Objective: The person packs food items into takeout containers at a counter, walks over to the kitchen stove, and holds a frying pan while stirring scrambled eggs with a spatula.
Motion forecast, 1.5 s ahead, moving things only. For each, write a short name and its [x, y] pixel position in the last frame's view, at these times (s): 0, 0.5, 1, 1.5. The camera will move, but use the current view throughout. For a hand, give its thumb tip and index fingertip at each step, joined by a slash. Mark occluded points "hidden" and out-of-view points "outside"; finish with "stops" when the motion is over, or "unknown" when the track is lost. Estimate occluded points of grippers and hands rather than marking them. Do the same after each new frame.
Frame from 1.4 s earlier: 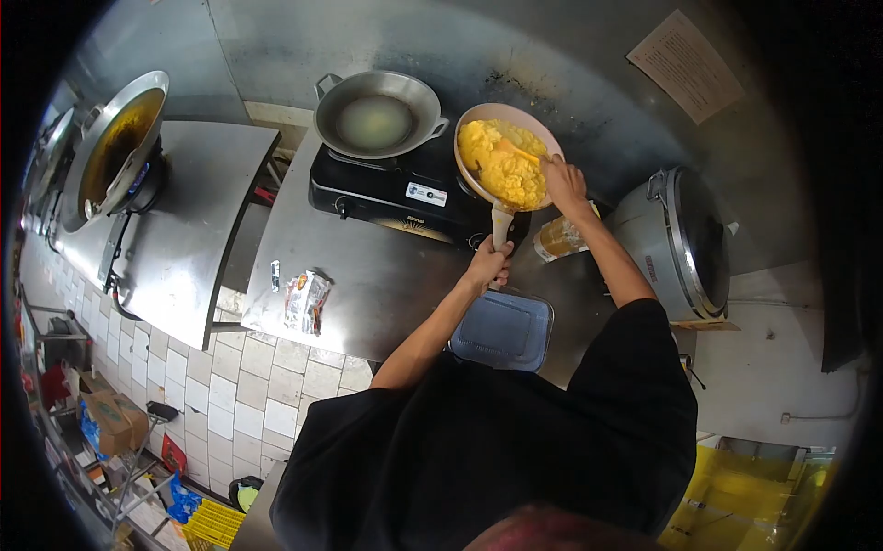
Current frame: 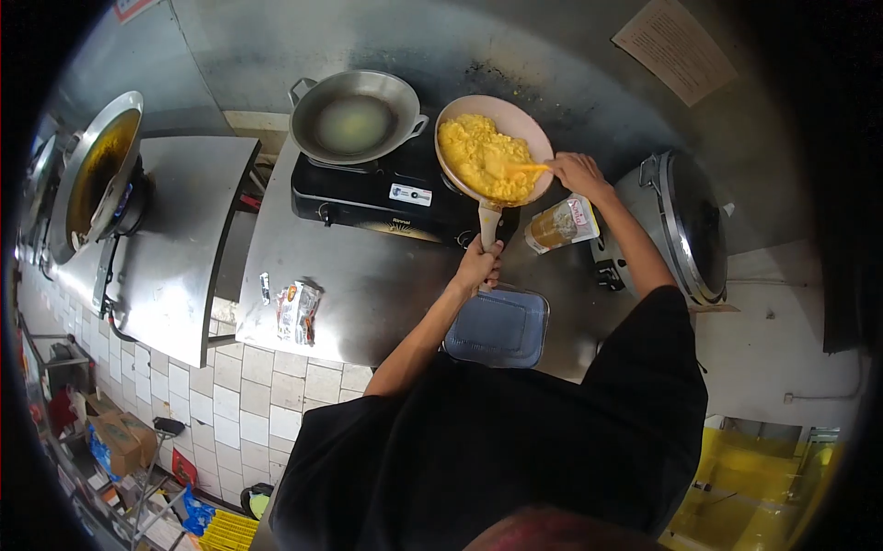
yellow spatula: [524, 167] [543, 190] [526, 143] [549, 145]
right hand: [553, 167]/[547, 159] [573, 174]/[567, 168] [552, 152]/[553, 151] [575, 152]/[575, 150]

